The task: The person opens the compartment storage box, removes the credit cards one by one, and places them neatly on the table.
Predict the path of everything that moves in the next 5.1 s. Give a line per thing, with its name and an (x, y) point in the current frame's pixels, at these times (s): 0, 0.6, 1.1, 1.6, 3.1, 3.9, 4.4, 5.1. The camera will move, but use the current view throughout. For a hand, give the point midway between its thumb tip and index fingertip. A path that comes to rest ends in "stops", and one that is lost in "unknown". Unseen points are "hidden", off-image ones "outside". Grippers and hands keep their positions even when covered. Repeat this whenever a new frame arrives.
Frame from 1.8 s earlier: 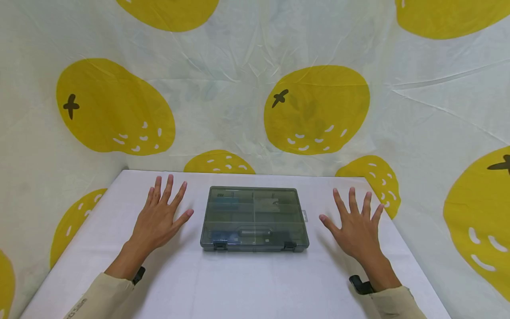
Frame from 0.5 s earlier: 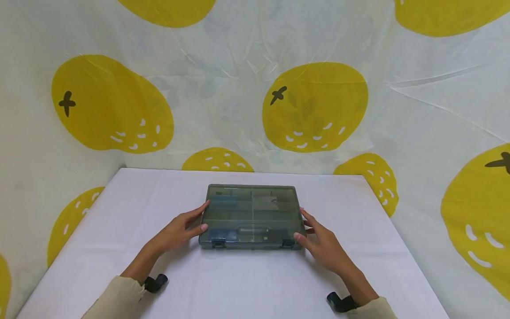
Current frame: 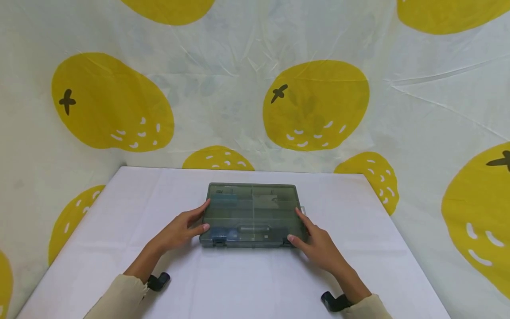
right hand: (298, 223) (298, 224) (298, 224) (298, 225) (299, 230) (275, 224) (241, 224) (225, 223)

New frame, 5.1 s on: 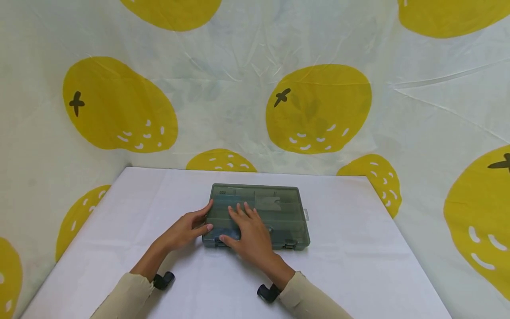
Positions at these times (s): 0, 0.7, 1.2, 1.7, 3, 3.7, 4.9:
translucent gray storage box lid: (256, 213) (256, 213) (256, 213) (256, 213) (255, 212) (257, 203) (257, 179)
right hand: (229, 224) (228, 224) (228, 227) (229, 232) (265, 241) (270, 228) (311, 175)

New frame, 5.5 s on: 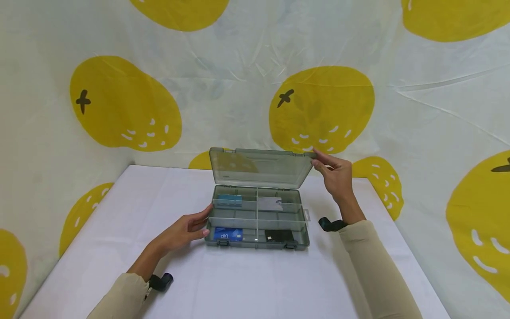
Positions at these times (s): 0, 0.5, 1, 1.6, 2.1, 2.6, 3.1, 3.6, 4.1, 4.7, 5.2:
right hand: (320, 155) (314, 157) (309, 164) (305, 167) (306, 171) (295, 175) (282, 186) (274, 188) (279, 185) (278, 188) (281, 189)

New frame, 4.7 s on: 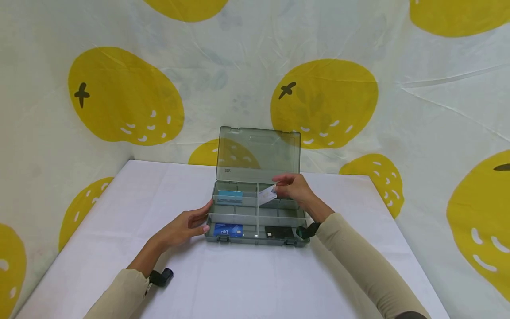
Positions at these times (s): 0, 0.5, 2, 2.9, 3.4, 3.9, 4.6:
white credit card: (269, 195) (270, 193) (317, 186) (317, 193) stops
right hand: (279, 186) (281, 186) (333, 183) (335, 191) (329, 188) (307, 195) (291, 221)

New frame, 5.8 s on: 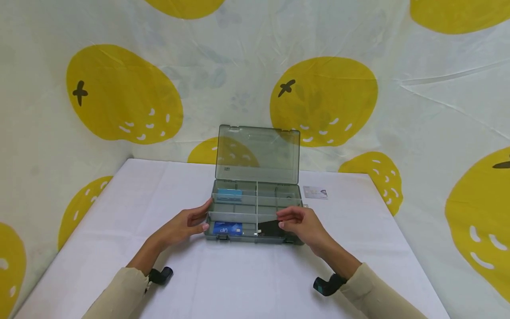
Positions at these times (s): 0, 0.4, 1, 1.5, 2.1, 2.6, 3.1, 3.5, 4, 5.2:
black credit card: (272, 229) (271, 228) (271, 228) (272, 226) (297, 205) (318, 197) (324, 201) (323, 205) (320, 208) (323, 212)
right hand: (283, 221) (285, 220) (282, 223) (288, 222) (316, 202) (336, 196) (342, 198) (340, 202) (337, 203) (316, 189)

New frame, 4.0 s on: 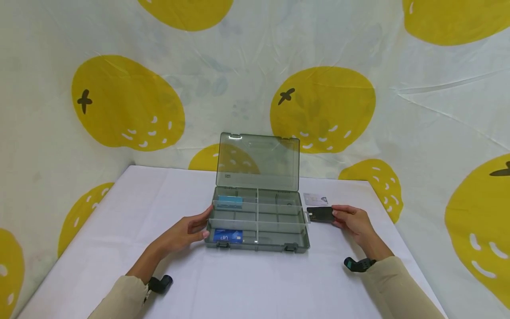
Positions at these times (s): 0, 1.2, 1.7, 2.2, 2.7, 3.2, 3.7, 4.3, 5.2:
right hand: (338, 210) (316, 195) (284, 191) (258, 192) (244, 190) (235, 191) (230, 190) (236, 190) (236, 194)

